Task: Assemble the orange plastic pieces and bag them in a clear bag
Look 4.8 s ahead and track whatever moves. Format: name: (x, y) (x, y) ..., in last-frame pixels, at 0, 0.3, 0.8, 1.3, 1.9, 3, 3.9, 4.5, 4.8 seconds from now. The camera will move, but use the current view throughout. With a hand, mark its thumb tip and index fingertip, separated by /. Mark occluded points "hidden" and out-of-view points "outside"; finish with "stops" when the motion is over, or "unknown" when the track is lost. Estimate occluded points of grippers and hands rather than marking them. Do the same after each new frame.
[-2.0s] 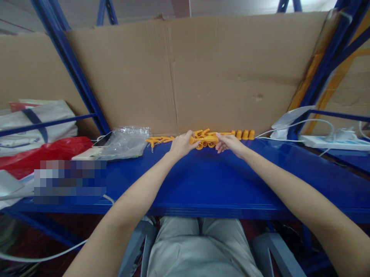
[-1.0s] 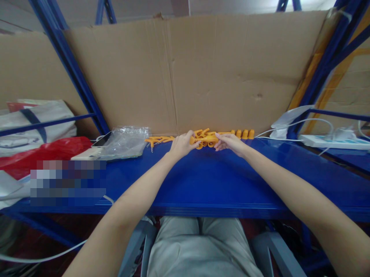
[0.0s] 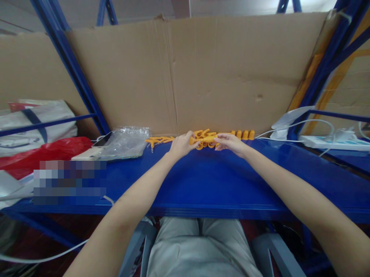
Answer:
orange corkscrew with sleeve: (205, 139) (205, 136) (202, 125) (192, 133) (190, 137) hidden hidden hidden hidden
orange plastic sleeve: (251, 135) (251, 135) (251, 135) (251, 135) (251, 135) hidden hidden (246, 141) (246, 141)
left hand: (198, 142)/(193, 137) (196, 140)/(192, 131) (163, 143)/(163, 138) (163, 151)/(164, 146) (165, 145)/(166, 142) (161, 140)/(165, 138) (164, 135)/(165, 129) (168, 137)/(169, 140) (168, 141)/(168, 142)
right hand: (212, 139)/(211, 138) (213, 137)/(215, 134) (206, 128)/(207, 121) (191, 133)/(186, 131) (191, 139)/(187, 136) (243, 134)/(239, 129) (239, 134)/(237, 133) (249, 139)/(247, 139) (250, 139)/(248, 139)

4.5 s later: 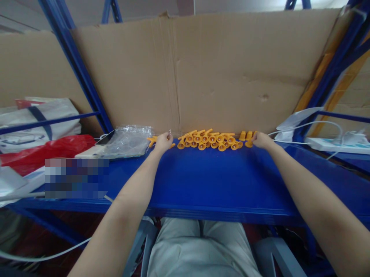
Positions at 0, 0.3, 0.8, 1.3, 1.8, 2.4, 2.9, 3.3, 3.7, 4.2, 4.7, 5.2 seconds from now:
orange corkscrew T-handle: (170, 143) (169, 140) (168, 140) (168, 140) (170, 143) (174, 134) (188, 140) (189, 140) (193, 141) stops
orange plastic sleeve: (249, 142) (249, 142) (249, 142) (248, 141) (251, 137) (240, 130) (220, 138) (219, 139) stops
left hand: (170, 136)/(171, 139) (170, 140)/(170, 142) (170, 142)/(169, 140) (170, 142)/(169, 141) (170, 143)/(170, 145) (173, 136)/(174, 134) (190, 141)/(190, 139) (191, 142)/(191, 139) (195, 143)/(195, 139) stops
right hand: (253, 140)/(251, 140) (253, 140)/(251, 140) (252, 140)/(252, 137) (243, 144)/(247, 144) (247, 142)/(251, 140) (239, 134)/(240, 129) (220, 142)/(219, 135) (219, 143)/(218, 136) (217, 144)/(215, 137) stops

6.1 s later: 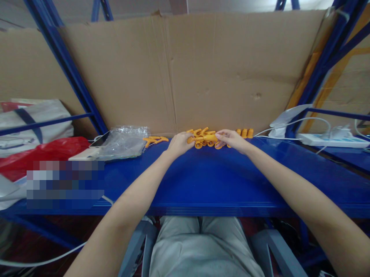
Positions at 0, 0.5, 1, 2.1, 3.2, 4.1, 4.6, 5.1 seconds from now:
right hand: (215, 135)/(215, 136) (213, 142)/(215, 136) (212, 131)/(218, 142) (214, 129)/(217, 140) (213, 136)/(215, 138) (213, 137)/(215, 140) (212, 141)/(214, 138) (212, 143)/(212, 135)

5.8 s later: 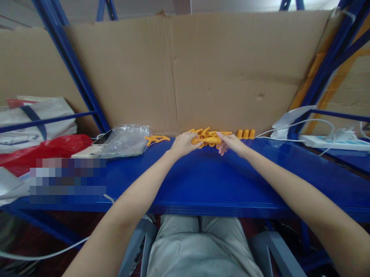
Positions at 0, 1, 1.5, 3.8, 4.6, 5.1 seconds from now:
orange corkscrew T-handle: (196, 141) (194, 140) (193, 141) (179, 135) stops
orange plastic sleeve: (213, 140) (210, 140) (210, 140) (179, 143) stops
left hand: (201, 142)/(197, 140) (197, 142)/(194, 140) (198, 142)/(194, 140) (162, 146)/(163, 143) (162, 134)/(163, 131) (163, 132)/(163, 127)
right hand: (214, 131)/(218, 146) (213, 142)/(211, 135) (213, 141)/(211, 136) (178, 136)/(177, 137) (218, 122)/(214, 118) unknown

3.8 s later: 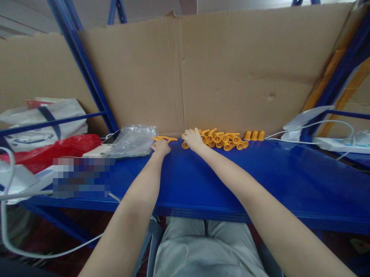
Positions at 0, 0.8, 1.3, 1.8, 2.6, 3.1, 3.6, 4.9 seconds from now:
orange corkscrew T-handle: (168, 139) (171, 142) (170, 144) (171, 143) (173, 143) (172, 134) (172, 129) (188, 135)
orange plastic sleeve: (261, 135) (261, 135) (255, 135) (250, 135) (259, 144) (259, 144) (256, 145) (246, 137)
left hand: (168, 147)/(169, 143) (168, 134)/(170, 131) (170, 132)/(170, 128) (173, 139)/(171, 140) (172, 145)/(172, 147) (172, 136)/(170, 135) (173, 132)/(171, 132) (189, 137)/(189, 133)
right hand: (185, 136)/(183, 138) (226, 122)/(222, 118) unknown

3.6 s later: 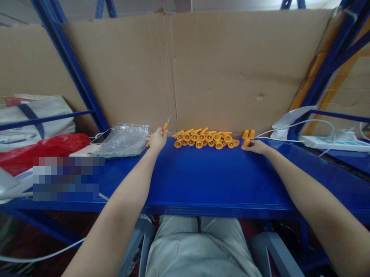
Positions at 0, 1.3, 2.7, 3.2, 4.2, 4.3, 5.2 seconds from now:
orange corkscrew T-handle: (165, 128) (181, 134) (188, 138) (189, 139) (194, 140) stops
orange plastic sleeve: (246, 143) (236, 135) (219, 137) (218, 138) (214, 139) stops
left hand: (166, 131)/(164, 132) (181, 136)/(182, 132) (189, 140)/(190, 137) (190, 141)/(191, 138) (195, 142)/(195, 140) stops
right hand: (242, 147)/(244, 145) (237, 140)/(235, 135) (220, 143)/(218, 135) (219, 144)/(217, 136) (216, 144)/(214, 133) (216, 145)/(215, 135) (215, 138)/(214, 137)

